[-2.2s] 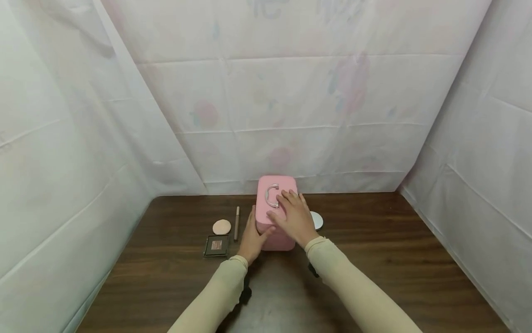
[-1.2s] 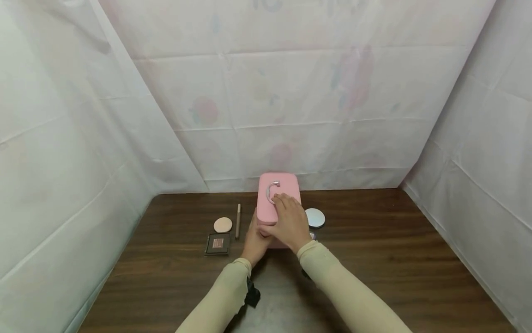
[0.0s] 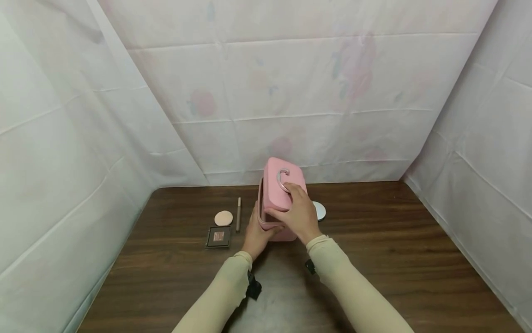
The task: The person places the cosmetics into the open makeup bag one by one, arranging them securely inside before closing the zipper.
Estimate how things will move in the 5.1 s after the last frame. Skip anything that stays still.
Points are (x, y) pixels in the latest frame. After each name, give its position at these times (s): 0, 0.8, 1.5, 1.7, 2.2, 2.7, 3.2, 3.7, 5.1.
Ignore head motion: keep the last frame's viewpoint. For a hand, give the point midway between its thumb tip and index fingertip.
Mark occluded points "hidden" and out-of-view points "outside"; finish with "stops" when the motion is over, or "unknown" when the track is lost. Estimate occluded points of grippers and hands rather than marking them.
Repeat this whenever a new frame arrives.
left hand: (264, 212) (264, 212) (263, 213) (263, 213) (262, 213) (263, 214) (263, 214) (233, 209) (235, 215)
right hand: (267, 198) (279, 190) (296, 186) (304, 185) (317, 185) (321, 186) (325, 187) unknown

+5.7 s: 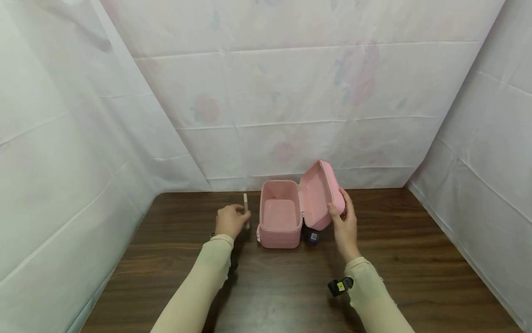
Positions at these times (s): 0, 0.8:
slim brown makeup pencil: (247, 211) (263, 202)
left hand: (240, 210) (256, 201)

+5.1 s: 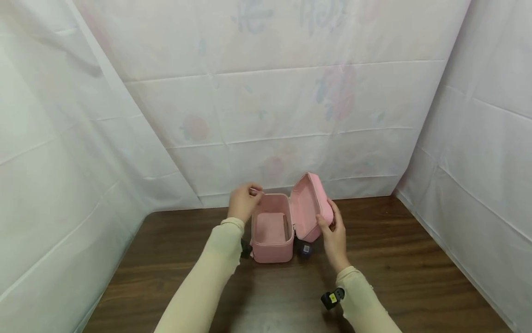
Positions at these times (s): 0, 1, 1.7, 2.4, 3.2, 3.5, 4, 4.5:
round beige powder puff: hidden (219, 238) (222, 238) (226, 230) (236, 219) (242, 216) (256, 214) (270, 214)
left hand: (256, 193) (213, 236) (217, 240) (220, 231) (232, 217) (239, 214) (252, 213) (267, 215)

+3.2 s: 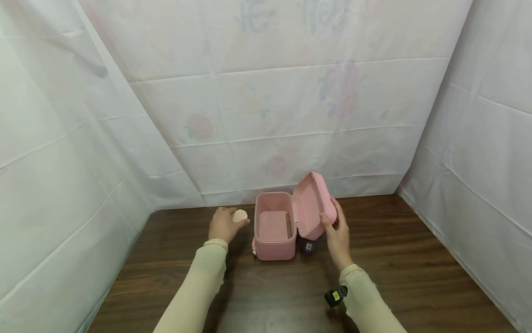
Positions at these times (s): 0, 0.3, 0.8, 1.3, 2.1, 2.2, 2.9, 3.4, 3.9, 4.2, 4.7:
round beige powder puff: (239, 216) (245, 214) (259, 212) (273, 212) (282, 223) (282, 223) (281, 229) (281, 232) stops
left hand: (235, 215) (242, 212) (255, 211) (269, 213) (276, 224) (276, 225) unknown

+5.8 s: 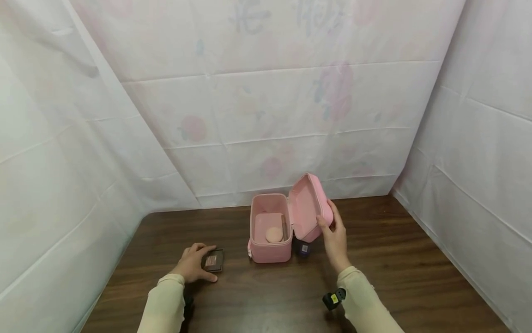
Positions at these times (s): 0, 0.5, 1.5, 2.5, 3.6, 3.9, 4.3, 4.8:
dark square eyeshadow compact: (212, 260) (212, 259) (231, 232) (263, 218) (274, 215) (273, 216) (275, 218) (276, 221)
left hand: (209, 264) (209, 260) (230, 232) (261, 218) (269, 216) (267, 220) (267, 225) (268, 228)

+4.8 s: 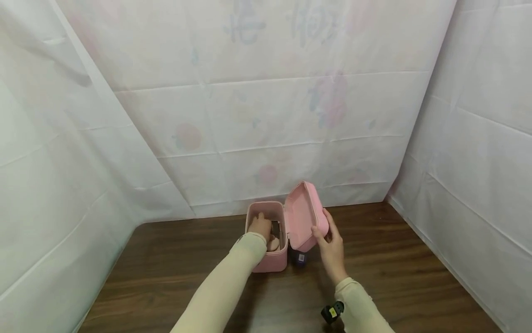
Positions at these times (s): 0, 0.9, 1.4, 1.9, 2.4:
left hand: (264, 236) (265, 232) (246, 214) (242, 216) unknown

